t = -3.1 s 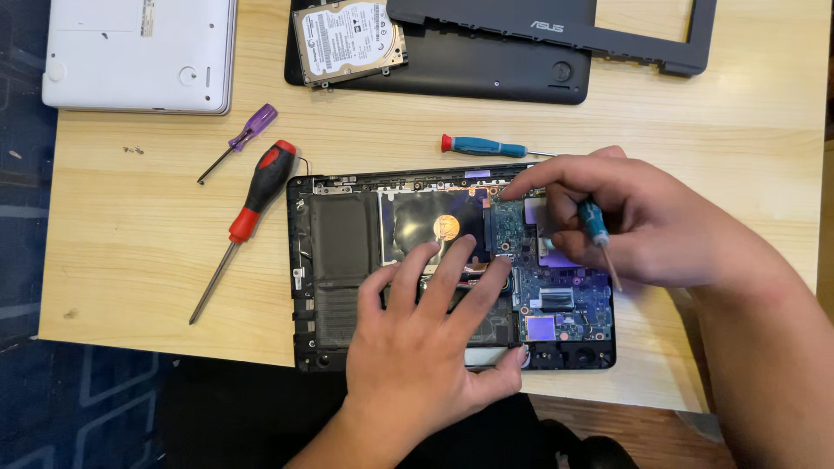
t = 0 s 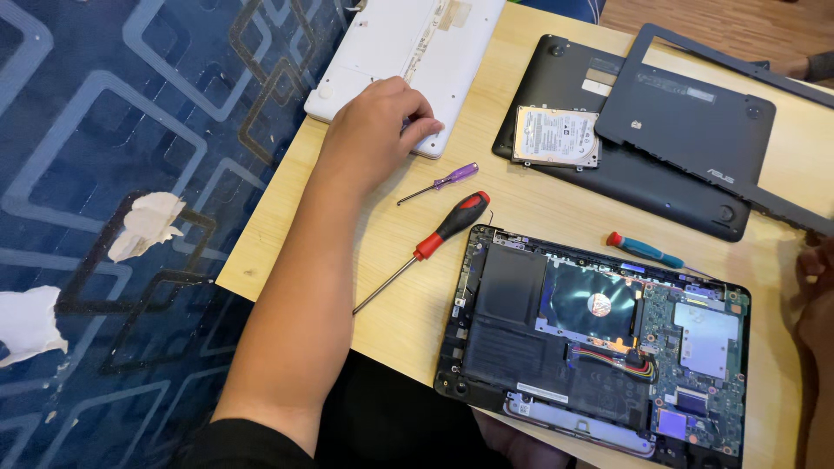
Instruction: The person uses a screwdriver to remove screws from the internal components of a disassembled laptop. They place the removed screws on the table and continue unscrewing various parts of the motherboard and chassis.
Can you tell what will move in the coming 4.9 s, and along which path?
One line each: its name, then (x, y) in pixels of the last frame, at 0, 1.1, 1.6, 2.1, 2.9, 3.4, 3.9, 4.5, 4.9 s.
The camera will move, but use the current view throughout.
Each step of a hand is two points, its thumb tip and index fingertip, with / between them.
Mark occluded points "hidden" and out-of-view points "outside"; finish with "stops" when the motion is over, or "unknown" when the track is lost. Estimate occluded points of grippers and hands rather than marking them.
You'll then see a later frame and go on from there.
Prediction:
teal precision screwdriver with red cap and silver shaft: hidden (784, 224) (724, 239) (715, 242) (711, 242) (711, 243) (714, 261) (777, 270) (736, 334)
left hand: (436, 125)/(422, 128) (636, 205)/(650, 175) (655, 228)/(669, 205) (657, 238)/(674, 214) (650, 238)/(670, 221) (635, 240)/(656, 211) (622, 227)/(648, 213) (614, 249)/(653, 221) (629, 245)/(635, 219)
right hand: (829, 236)/(832, 248) (794, 223)/(796, 217) (732, 242)/(752, 236) (722, 244)/(741, 241) (706, 247)/(739, 239) (709, 243)/(740, 240) (684, 265)/(744, 247) (767, 255)/(766, 262) (695, 330)/(707, 343)

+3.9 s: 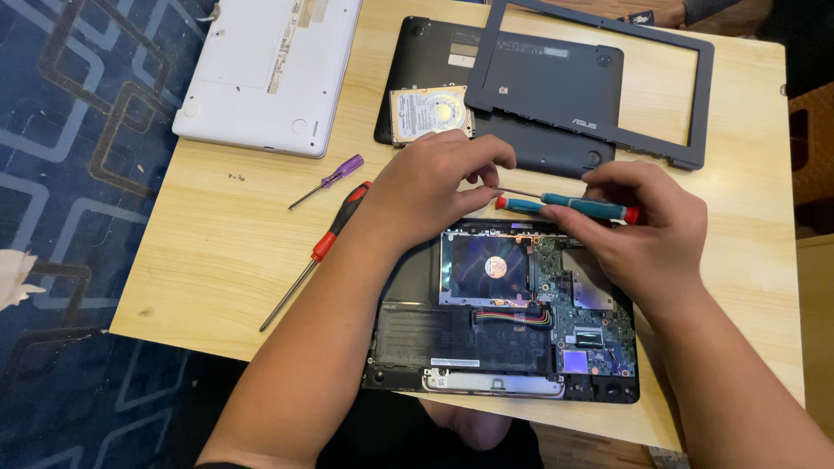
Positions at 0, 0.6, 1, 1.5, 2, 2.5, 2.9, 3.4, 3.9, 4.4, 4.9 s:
teal precision screwdriver with red cap and silver shaft: (571, 203) (616, 200) (587, 265) (580, 262) (577, 291) (564, 312) (554, 307) (562, 300) (563, 296) (705, 203) (556, 201)
teal precision screwdriver with red cap and dark shaft: (532, 208) (532, 208) (532, 208) (532, 208) (532, 208) (532, 208) (532, 208) (532, 208) (532, 208) (543, 168) (510, 148)
left hand: (490, 189)/(504, 171) (488, 210)/(512, 177) (499, 204)/(500, 179) (501, 202)/(499, 176) (497, 198)/(495, 172) (495, 194)/(493, 169) (493, 192)/(490, 169) (489, 188)/(487, 168) (504, 205)/(504, 182) (507, 173)/(506, 172) (491, 157)/(488, 151)
right hand: (549, 212)/(590, 185) (604, 189)/(609, 195) (555, 270)/(567, 279) (547, 267)/(562, 277) (553, 305)/(560, 268) (557, 328)/(552, 297) (561, 341)/(536, 312) (533, 313)/(549, 286) (540, 303)/(561, 298) (692, 202)/(720, 197) (551, 212)/(559, 194)

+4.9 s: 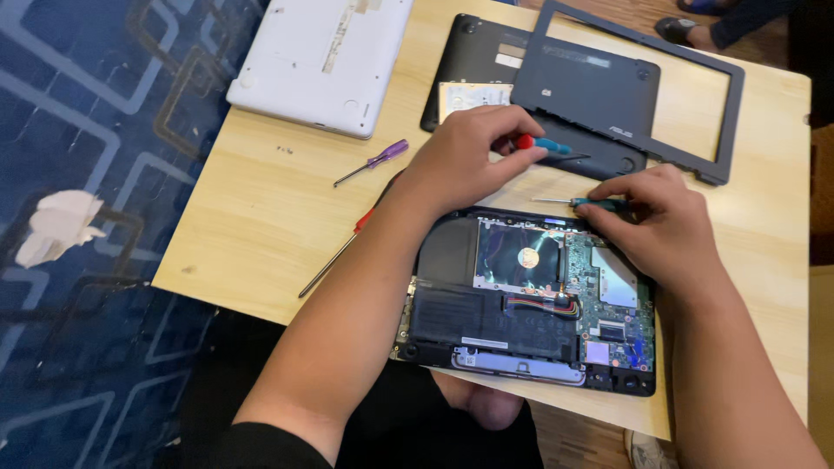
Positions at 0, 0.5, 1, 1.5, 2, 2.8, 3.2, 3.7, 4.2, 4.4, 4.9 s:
teal precision screwdriver with red cap and dark shaft: (553, 147) (566, 177) stops
large red and black screwdriver: (362, 223) (395, 189) (445, 226) (685, 263) (684, 265) (669, 290) (630, 298) (631, 257) (639, 271) (643, 267) (659, 255)
open laptop chassis with exposed motherboard: (528, 294) (528, 294) (528, 294) (528, 294) (528, 294) (528, 294) (522, 300) (524, 304) (535, 311) stops
left hand: (540, 153)/(536, 147) (414, 159)/(401, 145) (421, 274)/(419, 269) (530, 168)/(512, 174) (542, 191)/(528, 187) (538, 190)/(525, 186) (543, 197)/(541, 191) (641, 299)/(638, 288) (638, 306)/(658, 287) (638, 301)/(661, 289) (631, 290)/(660, 286)
right hand: (582, 214)/(593, 196) (567, 195)/(562, 164) (628, 276)/(662, 194) (683, 229)/(753, 231) (684, 227)/(761, 238) (635, 294)/(747, 301) (623, 311)/(610, 284) (647, 255)/(690, 263) (742, 325)/(708, 284) (740, 308)/(715, 281) (666, 274)/(715, 285)

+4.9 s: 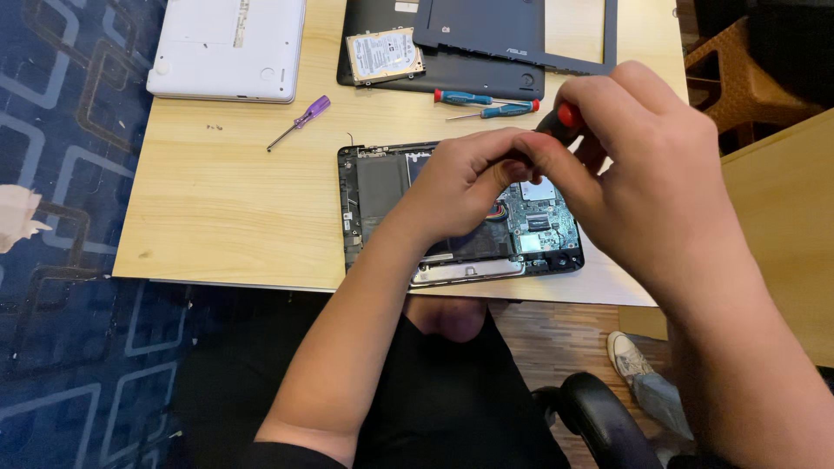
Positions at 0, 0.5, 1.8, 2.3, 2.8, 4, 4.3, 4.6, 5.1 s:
large red and black screwdriver: (547, 137) (545, 143) (547, 159) (539, 155) (584, 169) (637, 230) (638, 227) (645, 219) (633, 219)
left hand: (524, 165)/(545, 156) (525, 172)/(542, 143) (535, 199)/(532, 151) (525, 181)/(533, 159) (480, 139)/(504, 115) (457, 227)/(445, 225) (275, 191)/(262, 198) (245, 169)/(231, 176) (263, 147)/(260, 147)
right hand: (531, 131)/(565, 127) (530, 128)/(544, 124) (526, 141)/(553, 110) (516, 143)/(536, 97) (625, 108)/(669, 125) (715, 216)/(700, 235) (686, 233)/(682, 220) (673, 230)/(674, 226) (688, 218)/(680, 217)

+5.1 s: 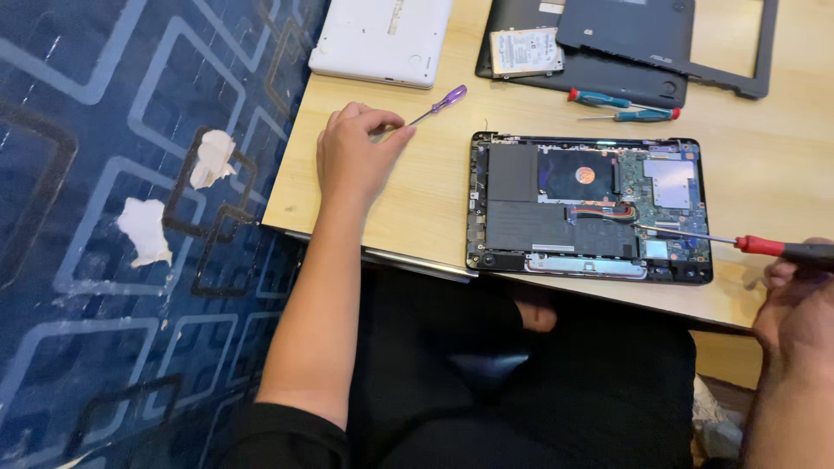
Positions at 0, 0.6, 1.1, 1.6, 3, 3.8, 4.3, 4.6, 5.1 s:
large red and black screwdriver: (760, 245) (769, 247) (772, 244) (788, 247) (749, 244) (743, 235) (750, 236) (748, 237) (752, 243)
left hand: (410, 128)/(406, 128) (396, 129)/(392, 130) (386, 122)/(386, 122) (375, 135)/(374, 136) (627, 231)/(635, 219) (631, 232)/(635, 218) (638, 236)/(639, 203) (636, 237)/(639, 206) (620, 231)/(635, 206)
right hand: (832, 250)/(820, 248) outside outside outside outside/(833, 234) (827, 215)/(813, 226) (833, 212)/(809, 226) (829, 211)/(813, 223) outside/(832, 234)

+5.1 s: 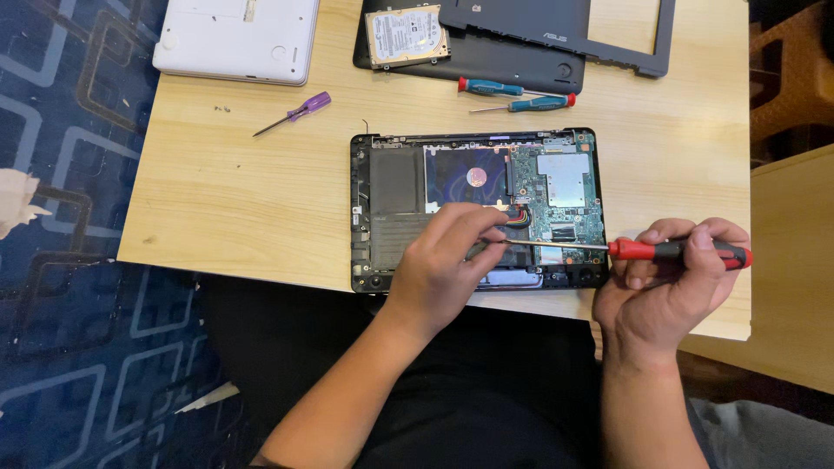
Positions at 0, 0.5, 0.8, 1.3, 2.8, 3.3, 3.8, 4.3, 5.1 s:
large red and black screwdriver: (629, 249) (634, 260) (637, 251) (637, 249) (609, 148) (595, 154) (595, 172) (586, 167) (588, 158)
left hand: (498, 243)/(506, 218) (499, 241)/(506, 220) (499, 244)/(496, 219) (502, 251)/(494, 220) (520, 227)/(508, 217) (520, 228)/(505, 219) (516, 233)/(506, 215) (564, 198)/(574, 166) (588, 195)/(595, 105)
right hand: (704, 231)/(702, 238) (705, 264)/(720, 242) (712, 249)/(715, 225) (714, 244)/(716, 222) (645, 83)/(668, 88) (610, 105)/(638, 97) (543, 192)/(589, 133) (536, 197)/(609, 154) (559, 172)/(595, 155)

